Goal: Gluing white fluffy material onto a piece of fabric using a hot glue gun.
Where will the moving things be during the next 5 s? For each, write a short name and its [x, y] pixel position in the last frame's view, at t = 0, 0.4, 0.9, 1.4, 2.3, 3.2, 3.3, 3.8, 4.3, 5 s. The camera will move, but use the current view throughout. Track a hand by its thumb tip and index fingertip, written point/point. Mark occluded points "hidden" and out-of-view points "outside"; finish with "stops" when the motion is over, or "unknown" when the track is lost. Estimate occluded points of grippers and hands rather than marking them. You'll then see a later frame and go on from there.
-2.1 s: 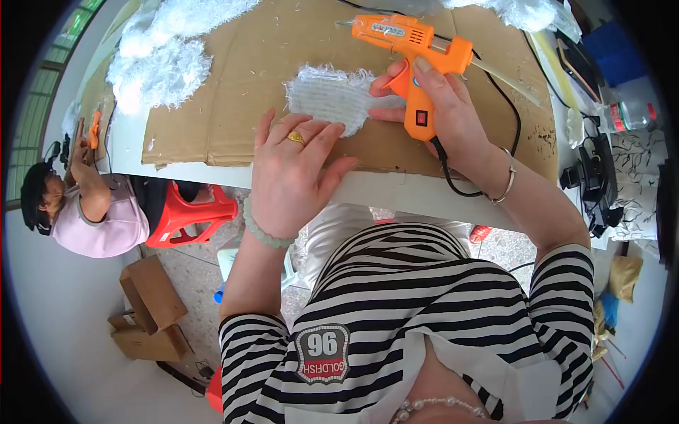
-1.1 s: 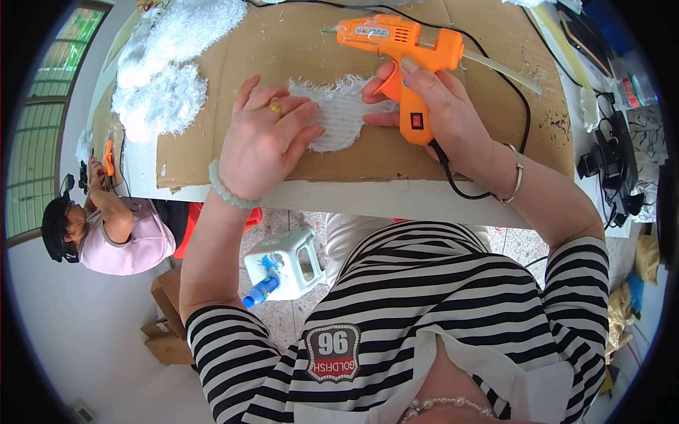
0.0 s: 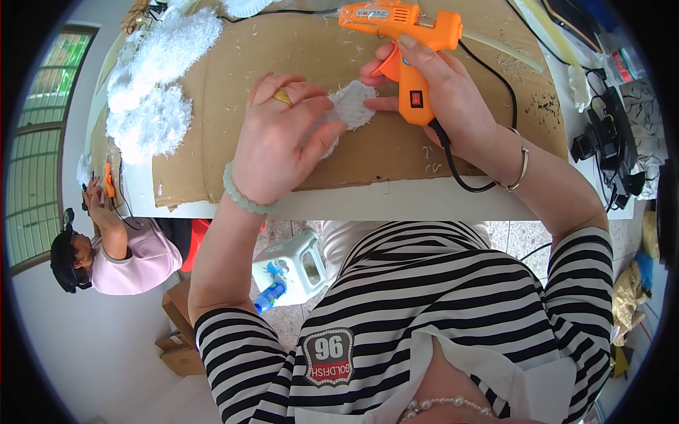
orange hot glue gun: [412, 38] [412, 40] [410, 22] [386, 31] [356, 37] [352, 83] [342, 96] [336, 90] [335, 93] [341, 102]
white fluffy-edged fabric piece: [339, 109] [341, 106] [328, 106] [321, 116] [318, 109] [313, 126] stops
left hand: [332, 123]/[325, 108] [350, 109]/[349, 79] [343, 132]/[357, 116] [299, 133]/[281, 124] [346, 144]/[342, 121] [235, 154]/[236, 141] [248, 143]/[246, 129] [260, 130]/[256, 110] stops
right hand: [406, 36]/[378, 53] [410, 36]/[380, 54] [407, 19]/[375, 30] [376, 34]/[352, 49] [349, 42]/[333, 54] [357, 101]/[345, 106] [342, 119]/[341, 120] [333, 109]/[347, 116] [332, 111]/[353, 122] [338, 122]/[367, 130]

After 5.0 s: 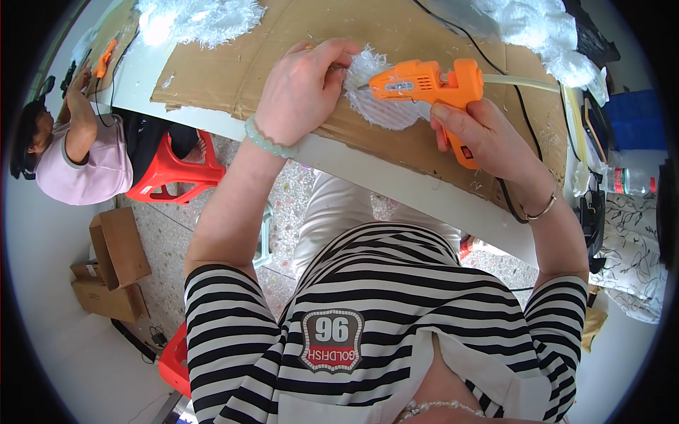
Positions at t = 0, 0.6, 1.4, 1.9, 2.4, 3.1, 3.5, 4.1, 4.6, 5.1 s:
orange hot glue gun: [439, 95] [488, 78] [493, 87] [493, 88] [490, 90] [479, 106] [447, 110] [443, 102] [450, 109] [455, 116]
left hand: [335, 70]/[351, 53] [332, 59]/[350, 34] [353, 54]/[372, 40] [323, 88]/[338, 56] [330, 68]/[350, 45] [327, 110]/[332, 93] [336, 103]/[337, 97] [345, 109]/[344, 98] [340, 107]/[341, 93] [340, 104]/[342, 91]
right hand: [434, 109]/[440, 130] [495, 80]/[463, 89] [497, 88]/[465, 92] [498, 89]/[463, 92] [494, 90]/[460, 95] [481, 110]/[450, 113] [440, 117]/[420, 129] [433, 107]/[423, 130] [441, 115]/[437, 143] [448, 125]/[446, 148]

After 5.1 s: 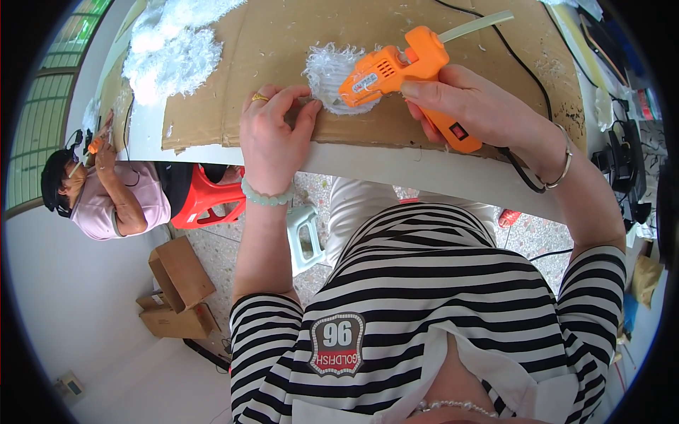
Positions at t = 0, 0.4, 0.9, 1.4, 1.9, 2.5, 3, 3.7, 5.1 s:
orange hot glue gun: [412, 76] [450, 36] [443, 26] [431, 68] [412, 69] [420, 72] [433, 75] [458, 42] [417, 24]
left hand: [309, 104]/[305, 92] [324, 85]/[322, 81] [326, 136]/[322, 127] [323, 123]/[314, 105] [327, 113]/[323, 102] [325, 110]/[326, 103] [324, 104]/[325, 102] [316, 116]/[313, 98] [319, 71]/[305, 67]
right hand: [401, 90]/[420, 114] [447, 32]/[434, 71] [450, 16]/[415, 45] [422, 67]/[418, 92] [397, 75]/[406, 101] [407, 80]/[429, 112] [425, 87]/[449, 115] [457, 43]/[442, 81] [415, 13]/[382, 37]

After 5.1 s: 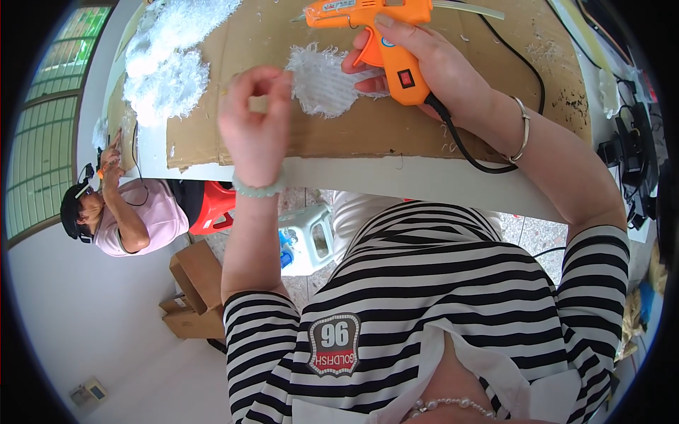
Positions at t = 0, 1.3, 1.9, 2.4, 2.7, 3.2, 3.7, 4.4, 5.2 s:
orange hot glue gun: [386, 23] [384, 24] [383, 24] [384, 24] [387, 19] [390, 17] [387, 18] [389, 19] [402, 3]
left hand: [297, 85]/[282, 84] [292, 92]/[289, 84] [312, 115]/[320, 103] [318, 89]/[318, 77] [282, 47]/[282, 44] [324, 123]/[321, 108] [322, 116]/[317, 93] [295, 77]/[291, 64] [238, 42]/[227, 28]
right hand: [380, 14]/[353, 42] [375, 20]/[353, 49] [375, 18]/[354, 49] [375, 17]/[352, 46] [381, 15]/[356, 44] [389, 11]/[361, 37] [386, 15]/[360, 42] [385, 16]/[359, 44] outside/[369, 26]

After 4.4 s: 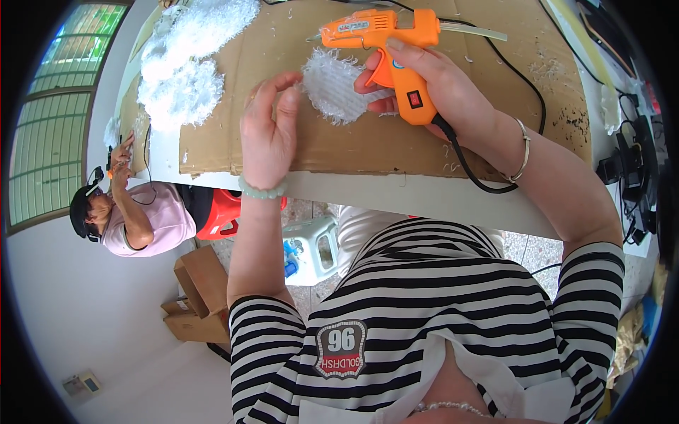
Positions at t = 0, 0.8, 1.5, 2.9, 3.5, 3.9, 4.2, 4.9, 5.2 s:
orange hot glue gun: [395, 41] [407, 27] [456, 58] [428, 84] [416, 87] [465, 37] [457, 23] [411, 27] [410, 29]
white fluffy-edged fabric piece: [342, 87] [342, 87] [357, 90] [356, 83] stops
left hand: [305, 95]/[301, 82] [251, 59]/[241, 45] [343, 129]/[347, 117] [317, 123]/[336, 105] [313, 121]/[334, 102] [336, 128]/[335, 103] [343, 132]/[327, 103] [341, 105]/[341, 100] [323, 84]/[315, 80]
right hand: [391, 38]/[366, 65] [406, 24]/[376, 48] [460, 63]/[436, 79] [420, 101]/[443, 118] [410, 106]/[436, 120] [481, 26]/[452, 70] outside/[415, 28] [408, 8]/[379, 42] [409, 14]/[380, 47]

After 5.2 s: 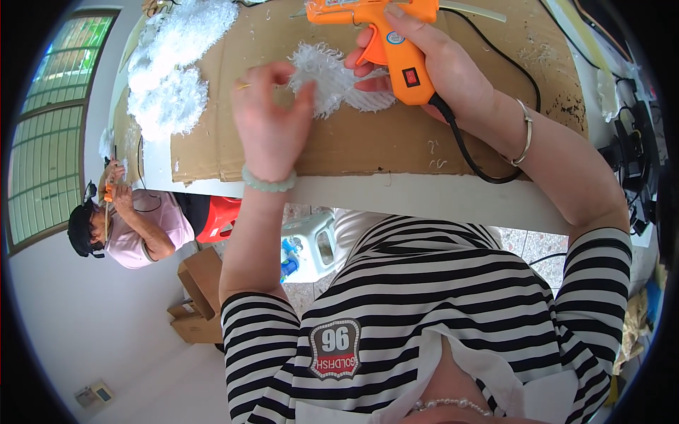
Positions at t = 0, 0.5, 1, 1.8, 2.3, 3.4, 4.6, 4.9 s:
orange hot glue gun: [388, 20] [390, 22] [389, 23] [388, 24] hidden outside [455, 62] [449, 60]
white fluffy-edged fabric piece: [335, 81] [335, 81] [335, 81] [335, 81] hidden [338, 77] [351, 79] [354, 79]
left hand: [304, 84]/[295, 80] [352, 161]/[332, 133] [343, 157]/[311, 121] [306, 129]/[309, 114] [287, 93]/[290, 83] [276, 72]/[278, 55] [321, 78]/[336, 74] [322, 80]/[335, 77]

